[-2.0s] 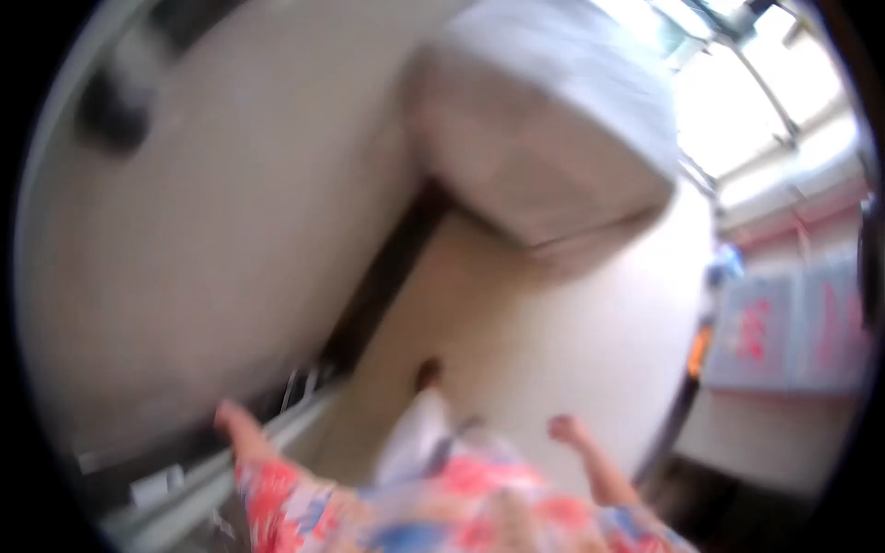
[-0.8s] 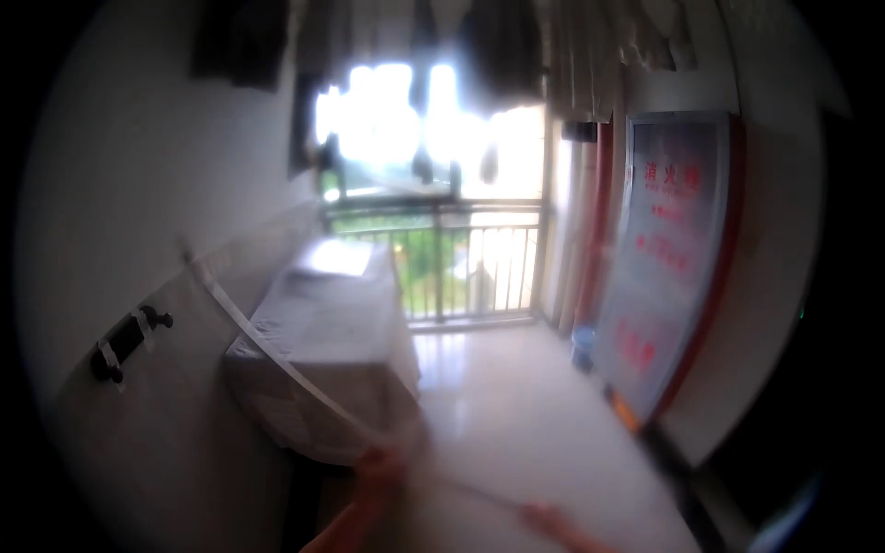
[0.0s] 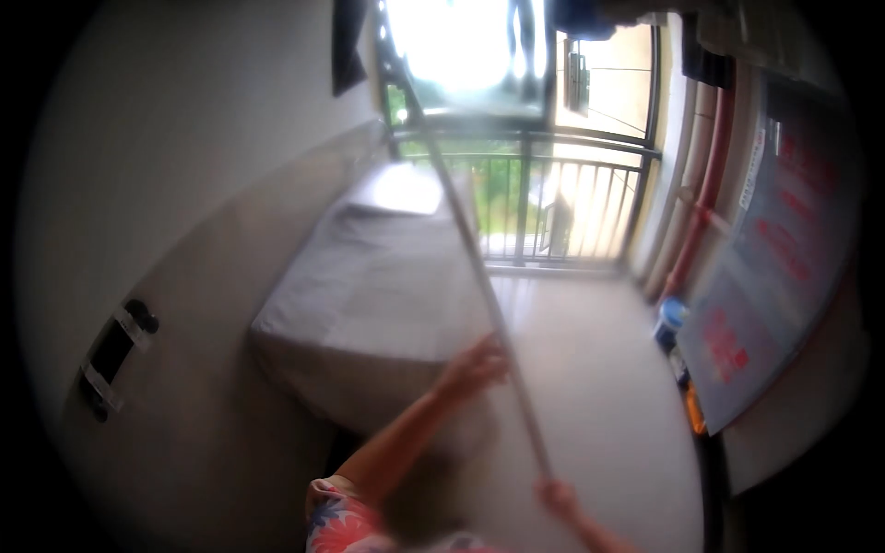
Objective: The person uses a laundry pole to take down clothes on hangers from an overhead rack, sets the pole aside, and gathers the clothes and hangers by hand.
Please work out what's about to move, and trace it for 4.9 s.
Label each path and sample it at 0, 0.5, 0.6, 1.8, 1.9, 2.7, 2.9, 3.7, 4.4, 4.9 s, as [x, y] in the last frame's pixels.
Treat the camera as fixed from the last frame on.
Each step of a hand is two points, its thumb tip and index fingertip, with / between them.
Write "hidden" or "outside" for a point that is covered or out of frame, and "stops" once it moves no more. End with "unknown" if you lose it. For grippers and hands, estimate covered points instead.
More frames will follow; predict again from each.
metal laundry pole: [473, 256] [524, 146] [510, 107] [429, 3] [429, 3] [454, 39] [496, 59] [627, 145] [536, 247] [545, 260]
dark trousers with white pockets: [348, 41] [348, 41] [348, 41] [348, 41] [348, 41] [383, 43] [415, 99] [573, 166] [509, 264] [503, 267]
left hand: [507, 363]/[508, 340] [446, 325]/[440, 316] [448, 320]/[441, 313] [434, 305]/[420, 307] [436, 300]/[422, 305] [421, 309]/[396, 305] [410, 237]/[370, 227] [557, 221]/[549, 216] [431, 268]/[430, 264] [418, 342]/[413, 351]
right hand: [540, 486]/[541, 490] [541, 221]/[546, 226] [523, 167]/[528, 172] [428, 22]/[430, 22] [429, 18]/[433, 15] [449, 38]/[454, 46] [494, 64]/[500, 73] [660, 198]/[662, 204] [597, 260]/[603, 259] [620, 261]/[623, 259]

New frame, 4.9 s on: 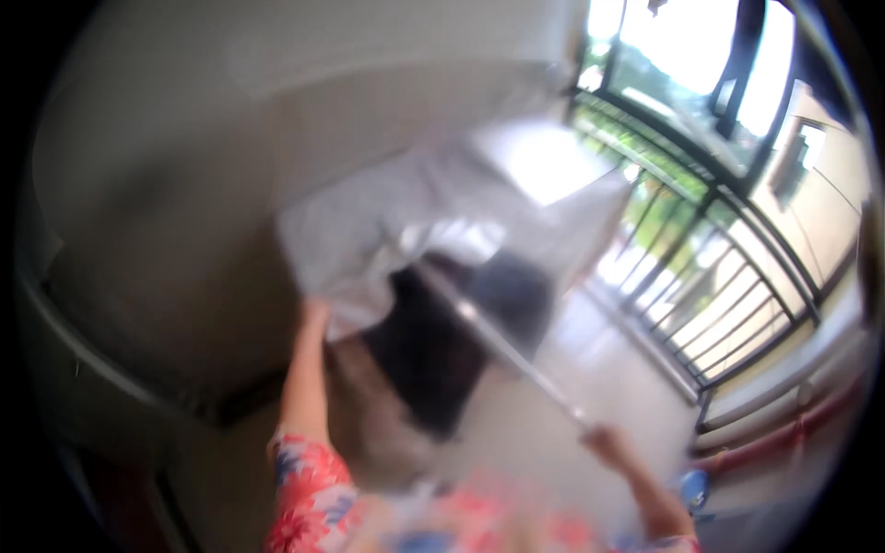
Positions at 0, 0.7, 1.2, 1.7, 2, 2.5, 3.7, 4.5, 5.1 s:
metal laundry pole: [505, 348] [605, 268] [773, 306] [827, 148] [796, 85] [789, 55] [708, 348] [519, 297] [466, 254]
black long garment: [743, 55] [743, 55] [743, 55] [743, 55] [743, 55] [743, 55] [621, 309] [424, 324] [451, 299]
left hand: [323, 301]/[320, 304] [666, 368]/[657, 371] [793, 341]/[794, 306] [597, 322]/[596, 314] [556, 322]/[554, 317] [558, 336]/[556, 332] [658, 296]/[647, 263] [337, 284]/[338, 283] [512, 294]/[513, 295]
right hand: [578, 441]/[589, 441] [592, 473]/[588, 476] [683, 440]/[678, 447] [812, 165]/[808, 175] [785, 97]/[784, 108] [780, 62]/[781, 75] [680, 413]/[680, 428] [566, 379]/[581, 388] [524, 373]/[527, 377]

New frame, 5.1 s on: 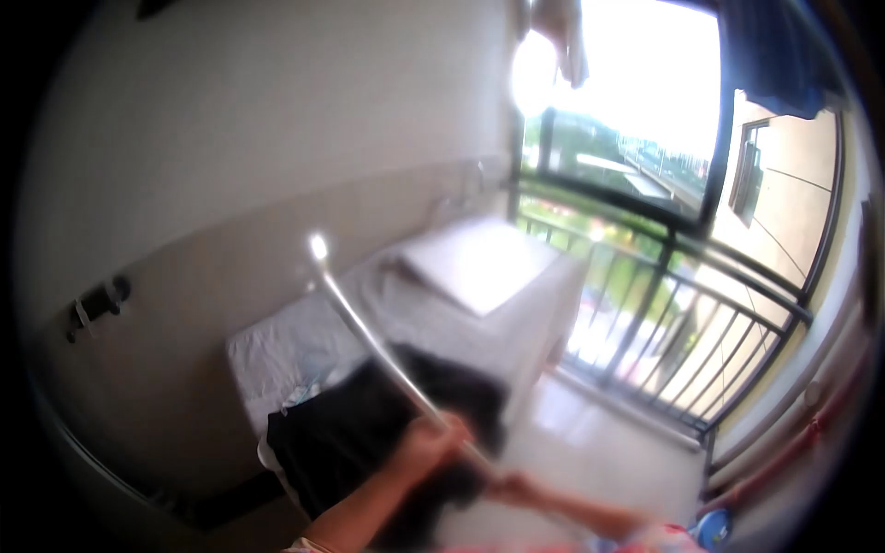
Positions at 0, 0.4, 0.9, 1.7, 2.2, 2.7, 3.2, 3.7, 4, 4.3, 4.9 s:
metal laundry pole: [408, 387] [560, 256] [676, 173] [614, 32] [627, 76] [693, 232] [726, 364] [686, 388] [571, 390] [488, 428] [576, 401]
peach garment: [556, 30] [556, 30] [556, 30] [556, 30] [576, 0] [585, 179] [607, 367] [595, 458] [498, 475] [430, 459] [455, 437]
left hand: [459, 429]/[462, 428] [639, 293]/[630, 290] [620, 332]/[621, 300] [474, 400]/[471, 390] [458, 419]/[458, 411] [471, 454]/[474, 444] [691, 379]/[659, 334] [531, 497]/[547, 486] [389, 450]/[403, 443] [331, 421]/[336, 425] [637, 456]/[634, 455]
right hand: [490, 493]/[496, 495] [587, 493]/[588, 496] [666, 283]/[657, 293] [612, 45]/[607, 62] [616, 106]/[614, 125] [679, 262]/[683, 280] [714, 455]/[716, 464] [696, 498]/[706, 505] [644, 480]/[660, 484] [564, 500]/[575, 501] [628, 525]/[629, 525]

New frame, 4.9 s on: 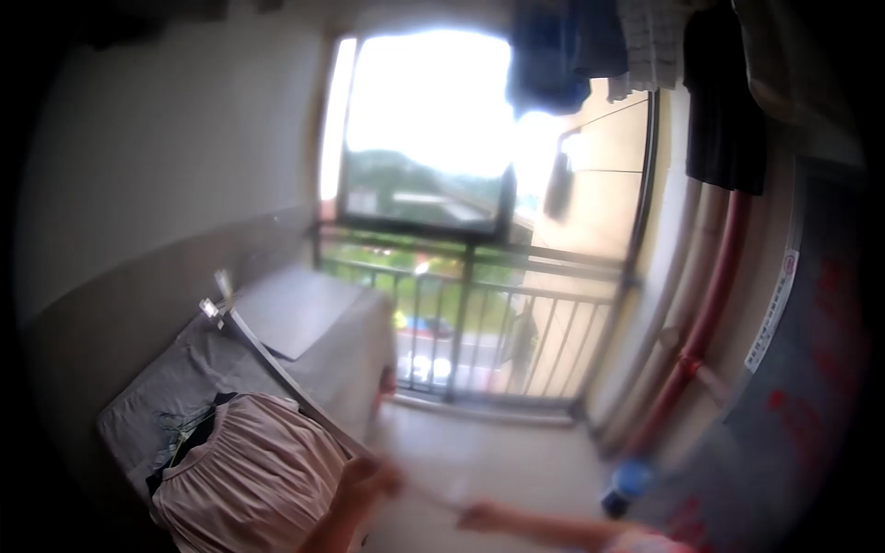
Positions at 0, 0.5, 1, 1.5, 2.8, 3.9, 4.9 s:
metal laundry pole: [325, 422] [641, 273] [679, 180] [610, 127] [578, 104] [540, 387] [454, 426]
blue shirt: [560, 55] [560, 55] [560, 55] [560, 55] [529, 35] [487, 392] [367, 465]
left hand: [389, 464]/[394, 464] [658, 336]/[657, 326] [549, 405]/[555, 390] [492, 419]/[494, 411] [479, 428]/[480, 427] [474, 376]/[461, 366] [352, 433]/[354, 435]
right hand: [461, 530]/[468, 529] [594, 454]/[591, 465] [668, 243]/[662, 255] [603, 153]/[607, 167] [567, 117]/[569, 128] [537, 437]/[548, 449] [496, 479]/[510, 475]

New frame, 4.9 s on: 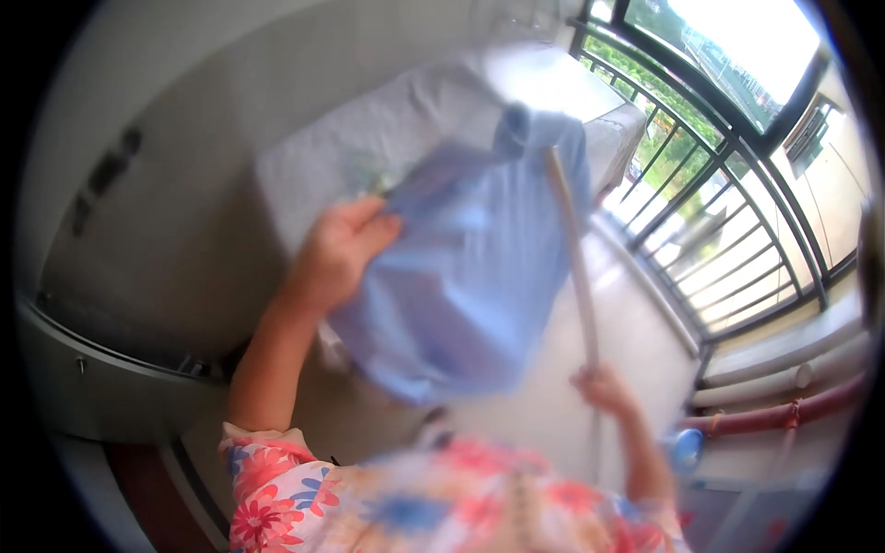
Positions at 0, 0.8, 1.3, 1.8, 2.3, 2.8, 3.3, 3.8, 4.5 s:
metal laundry pole: [579, 283] [682, 364] [811, 381] hidden hidden hidden hidden hidden [740, 358]
blue shirt: [456, 270] [535, 263] stops
left hand: [397, 220]/[408, 225] [393, 243]/[391, 228] [794, 450]/[795, 445] unknown
right hand: [571, 381]/[587, 389] [648, 426]/[653, 442] [711, 500]/[704, 504] [774, 467]/[766, 470] unknown

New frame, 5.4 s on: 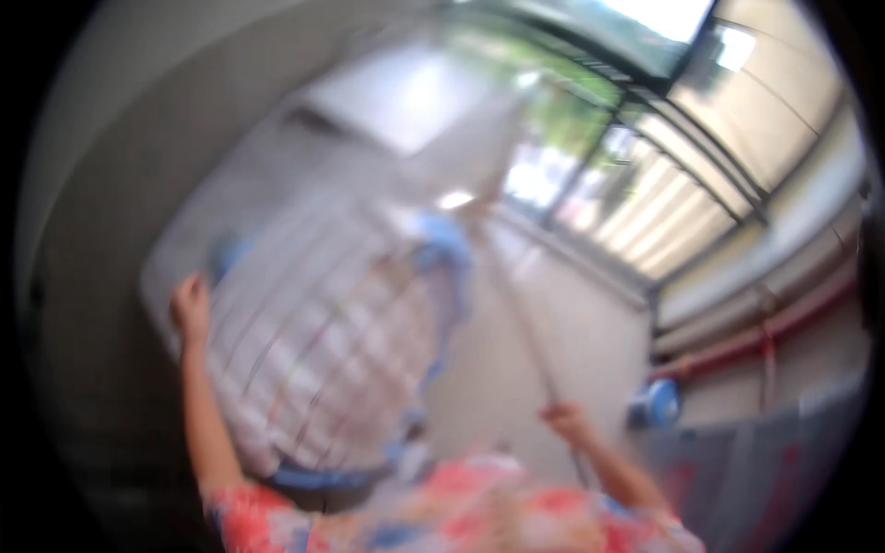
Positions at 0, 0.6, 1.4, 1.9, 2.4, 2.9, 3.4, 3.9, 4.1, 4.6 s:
metal laundry pole: [523, 318] [726, 258] hidden hidden hidden hidden hidden [738, 408] [698, 453] [651, 491]
white striped shirt: [318, 346] [452, 354] stops
black T-shirt: hidden hidden hidden hidden hidden hidden hidden [739, 367] [686, 393] [598, 402]
left hand: [206, 293]/[205, 287] [776, 310]/[774, 302] [783, 320]/[794, 309] [701, 298]/[704, 295] [676, 300]/[676, 300] [659, 306]/[657, 307] [654, 335]/[652, 338] [727, 379]/[730, 374] [736, 395]/[738, 388] [673, 407]/[656, 377]
right hand: [538, 414]/[543, 419] [667, 459]/[665, 466] [830, 334]/[820, 337] unknown

